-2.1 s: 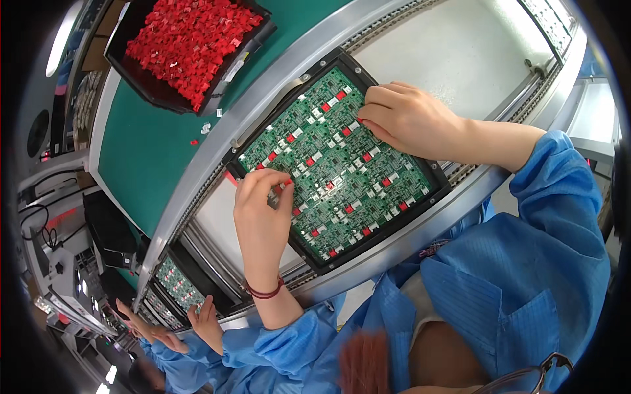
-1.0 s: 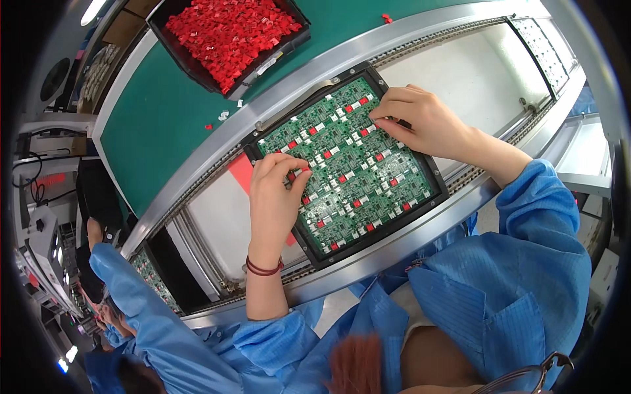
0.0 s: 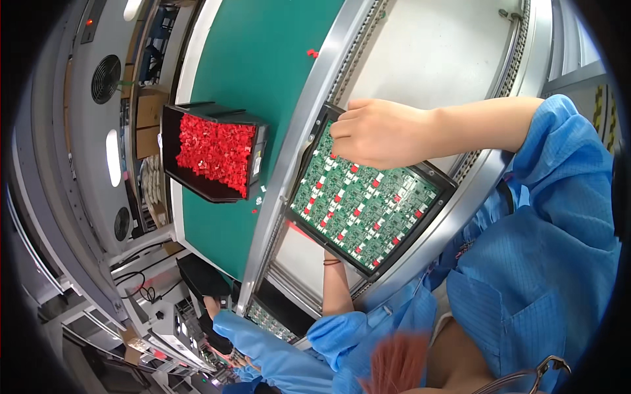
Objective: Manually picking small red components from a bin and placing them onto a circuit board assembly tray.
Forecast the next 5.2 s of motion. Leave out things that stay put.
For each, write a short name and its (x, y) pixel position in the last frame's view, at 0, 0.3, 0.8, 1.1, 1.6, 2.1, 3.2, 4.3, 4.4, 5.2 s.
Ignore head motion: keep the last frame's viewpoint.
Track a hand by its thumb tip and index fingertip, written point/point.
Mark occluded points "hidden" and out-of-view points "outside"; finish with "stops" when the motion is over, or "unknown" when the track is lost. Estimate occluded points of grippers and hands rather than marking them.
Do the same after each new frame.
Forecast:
black smartphone: hidden hidden hidden hidden hidden (323, 234) (303, 213) (301, 207) (302, 210) hidden
red paper sheet: (299, 230) (299, 230) (299, 230) (299, 230) (299, 230) (299, 230) (290, 250) (318, 239) (320, 236) (305, 222)
left hand: (316, 194)/(304, 187) (332, 201)/(315, 192) (337, 216)/(313, 207) (335, 220)/(307, 209) (344, 225)/(329, 214) (359, 225)/(361, 209) (356, 224)/(329, 208) (314, 216)/(290, 214) (310, 216)/(283, 213) (332, 224)/(303, 219)
right hand: (357, 157)/(356, 150) (351, 158)/(354, 150) (355, 176)/(352, 170) (351, 179)/(349, 175) (346, 184)/(345, 179) (340, 183)/(333, 179) (253, 190)/(252, 185) (232, 191)/(230, 186) (228, 191)/(228, 186) (232, 158)/(227, 154)

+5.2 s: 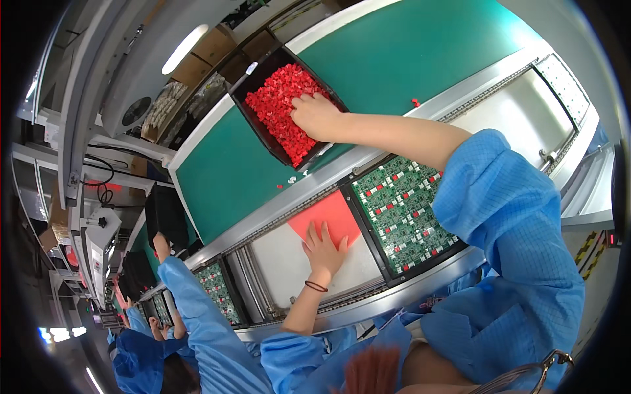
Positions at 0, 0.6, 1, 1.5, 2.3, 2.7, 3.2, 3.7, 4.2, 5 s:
small red component: hidden hidden (405, 123) (445, 157) (397, 178) (401, 173) (398, 176) hidden hidden hidden
small red component: hidden hidden hidden hidden hidden (345, 189) (348, 197) (375, 213) (391, 231) (394, 230)
left hand: (344, 238)/(319, 222) (369, 236)/(350, 222) (355, 243)/(342, 229) (347, 107)/(343, 95) (348, 99)/(351, 97) (335, 192)/(342, 186) (342, 203)/(344, 196) (372, 216)/(367, 212) (390, 234)/(383, 230) (396, 234)/(387, 234)
right hand: (305, 126)/(300, 120) (301, 118)/(297, 115) (411, 132)/(402, 127) (448, 166)/(439, 154) (402, 182)/(399, 177) (402, 181)/(398, 176) (397, 169)/(391, 164) (328, 124)/(324, 118) (324, 130)/(322, 127) (316, 129)/(302, 127)

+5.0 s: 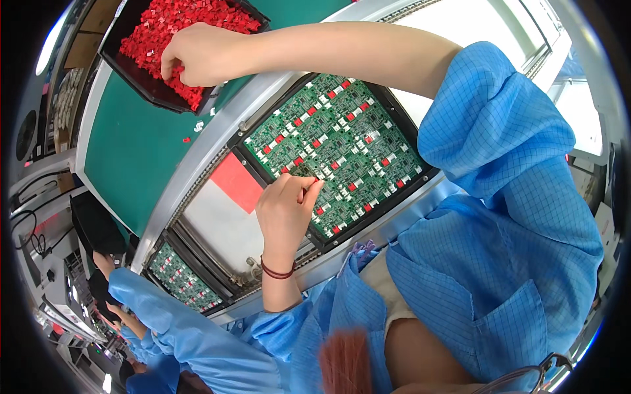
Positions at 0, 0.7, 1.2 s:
small red component: hidden (302, 114) (335, 122)
left hand: (319, 185)/(308, 189) (319, 192)/(312, 187) (270, 192)/(272, 183)
right hand: (188, 74)/(172, 76) (306, 119)/(299, 108) (344, 129)/(333, 121)

